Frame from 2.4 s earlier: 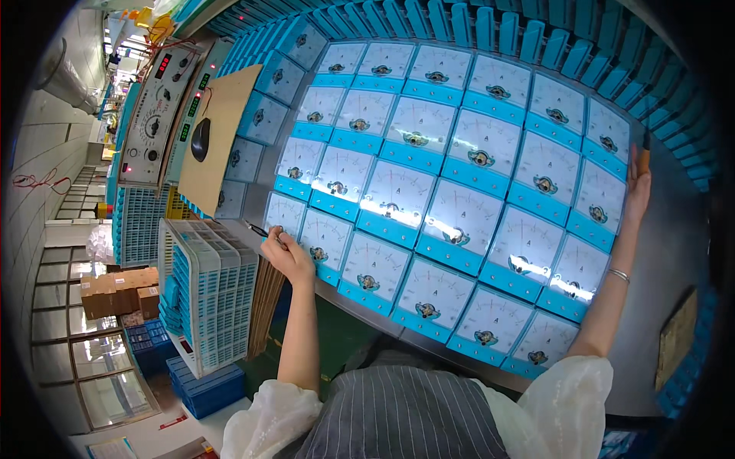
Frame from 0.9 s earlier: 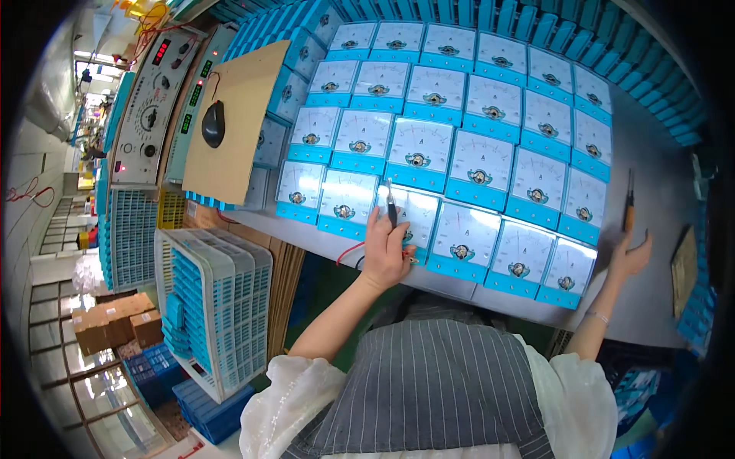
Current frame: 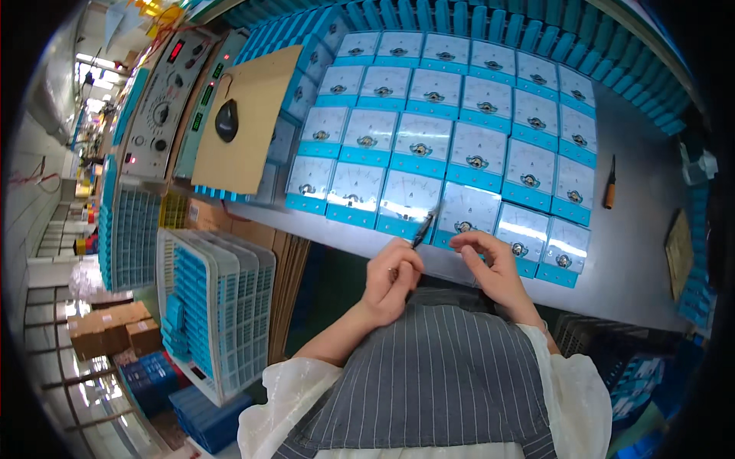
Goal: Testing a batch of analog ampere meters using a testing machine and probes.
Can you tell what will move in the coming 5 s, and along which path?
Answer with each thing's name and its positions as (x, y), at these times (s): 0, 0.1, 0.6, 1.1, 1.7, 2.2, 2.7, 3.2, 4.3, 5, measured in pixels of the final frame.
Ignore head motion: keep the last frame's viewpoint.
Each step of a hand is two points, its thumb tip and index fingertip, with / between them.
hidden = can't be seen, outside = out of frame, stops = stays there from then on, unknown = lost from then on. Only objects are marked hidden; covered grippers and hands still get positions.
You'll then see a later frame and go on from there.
black test clip probe: (423, 231) (452, 249) (537, 248) (444, 241) (431, 240) (418, 236) (415, 230) (424, 237) (422, 232) (417, 230)
red test clip probe: (416, 279) (416, 285) (354, 237) (363, 225) (373, 228) (379, 227) (369, 229) stops
black computer mouse: (227, 120) (227, 120) (227, 120) (227, 120) (227, 120) (227, 120) (227, 120) (239, 105) (222, 133) (219, 135)
left hand: (411, 263)/(418, 269) (438, 277)/(442, 291) (367, 237)/(359, 234) (368, 232)/(366, 223) (376, 234)/(375, 228) (379, 236)/(378, 229) (247, 150)/(240, 144) (248, 108)/(235, 92) (228, 134)/(214, 118) (225, 136)/(213, 126)
right hand: (458, 253)/(456, 241) (454, 264)/(445, 259) (537, 251)/(538, 230) (442, 245)/(449, 244) (431, 246)/(434, 237) (426, 243)/(424, 235) (419, 237)/(421, 231) (427, 243)/(430, 238) (424, 238)/(426, 231) (419, 238)/(423, 234)

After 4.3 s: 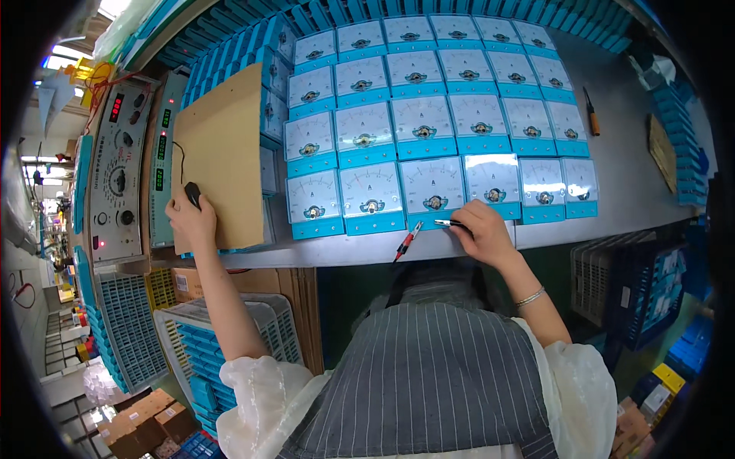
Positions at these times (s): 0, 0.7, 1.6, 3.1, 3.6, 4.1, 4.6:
black test clip probe: (454, 224) (448, 224) (449, 229) (524, 223) (501, 217) stops
red test clip probe: (409, 239) (409, 239) (409, 239) (474, 229) (470, 223) (465, 228) (465, 228)
black computer mouse: (192, 197) (190, 200) (190, 227) (210, 214) (210, 214) (198, 204) (187, 209)
left hand: (199, 196)/(177, 184) (196, 200)/(179, 193) (187, 204)/(168, 200) (467, 234)/(470, 227) (463, 236)/(466, 225) (220, 185)/(193, 181) (186, 198)/(173, 205)
right hand: (457, 229)/(459, 221) (453, 231)/(457, 226) (456, 235)/(457, 228) (531, 228)/(532, 222) (510, 223)/(510, 218) (509, 217)/(512, 212) (507, 217)/(507, 209)

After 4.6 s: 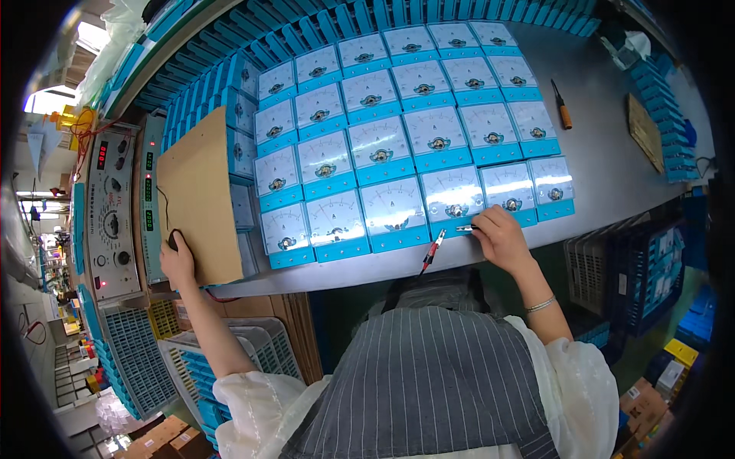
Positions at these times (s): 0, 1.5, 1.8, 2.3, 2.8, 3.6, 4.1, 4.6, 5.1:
black test clip probe: (470, 228) hidden (469, 227) (468, 226) (467, 229) (471, 233) (473, 239) (536, 240) (521, 232)
red test clip probe: (434, 249) (434, 249) (434, 249) (434, 249) (434, 249) (435, 253) (443, 249) (489, 238) (491, 239)
black computer mouse: (177, 243) (179, 234) (178, 233) (176, 236) (175, 241) (195, 256) stops
left hand: (175, 233)/(164, 239) (182, 227)/(162, 227) (183, 226)/(165, 227) (180, 228)/(163, 228) (180, 240)/(163, 232) (443, 267)/(430, 263) (440, 256)/(439, 258) (482, 246)/(481, 248) (486, 247)/(484, 249)

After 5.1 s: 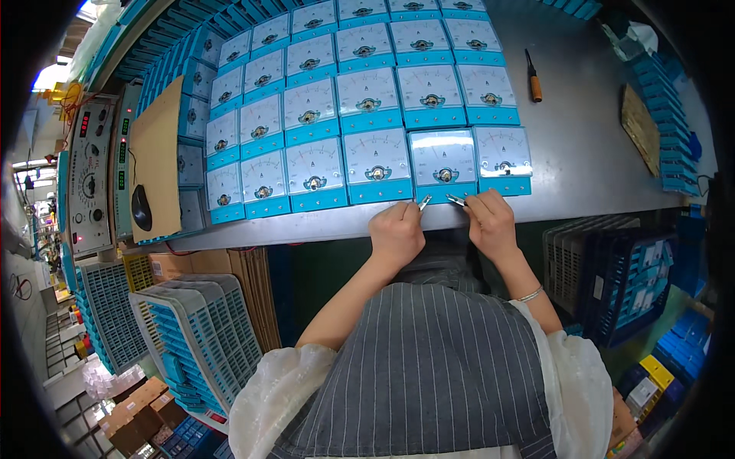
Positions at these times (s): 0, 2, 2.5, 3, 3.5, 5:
black test clip probe: (459, 202) (465, 192) (462, 189) (461, 188) (462, 190) (530, 204)
red test clip probe: (421, 205) (416, 202) (416, 202) (416, 202) (416, 202) (487, 197)
black computer mouse: (141, 208) (145, 187) (143, 184) (142, 183) (143, 196) (154, 186)
left hand: (418, 215)/(414, 216) (151, 185)/(131, 172) (149, 185)/(135, 180) (147, 179)/(132, 179) (145, 181)/(131, 180) (483, 207)/(476, 214)
right hand: (470, 209)/(471, 203) (469, 197)/(471, 189) (466, 196)/(469, 188) (465, 194)/(468, 187) (466, 196)/(468, 188) (535, 210)/(537, 204)

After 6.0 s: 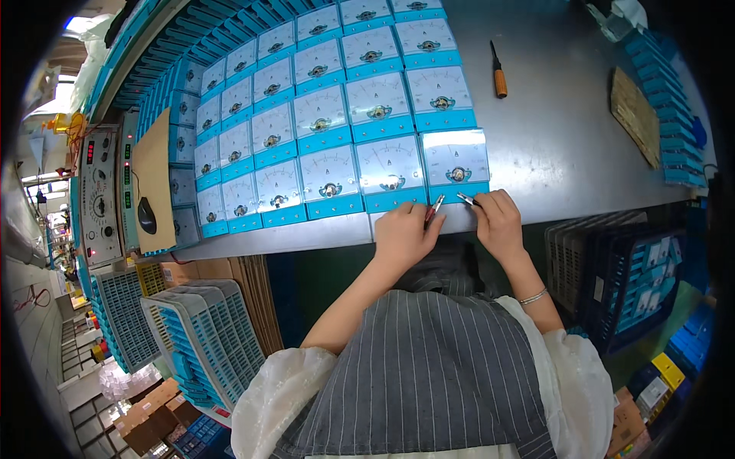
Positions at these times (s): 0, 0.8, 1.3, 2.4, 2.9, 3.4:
black test clip probe: (471, 201) (489, 206) (485, 194) stops
black computer mouse: (147, 216) (153, 203) (149, 206) (150, 199) (148, 201) (154, 210)
left hand: (437, 216)/(422, 220) (155, 196)/(147, 193) (147, 193)/(133, 192) (153, 198)/(142, 196) (153, 196)/(142, 197) (153, 187)/(140, 186)
right hand: (477, 207)/(479, 203) (490, 211)/(493, 204) (485, 199)/(488, 192) stops

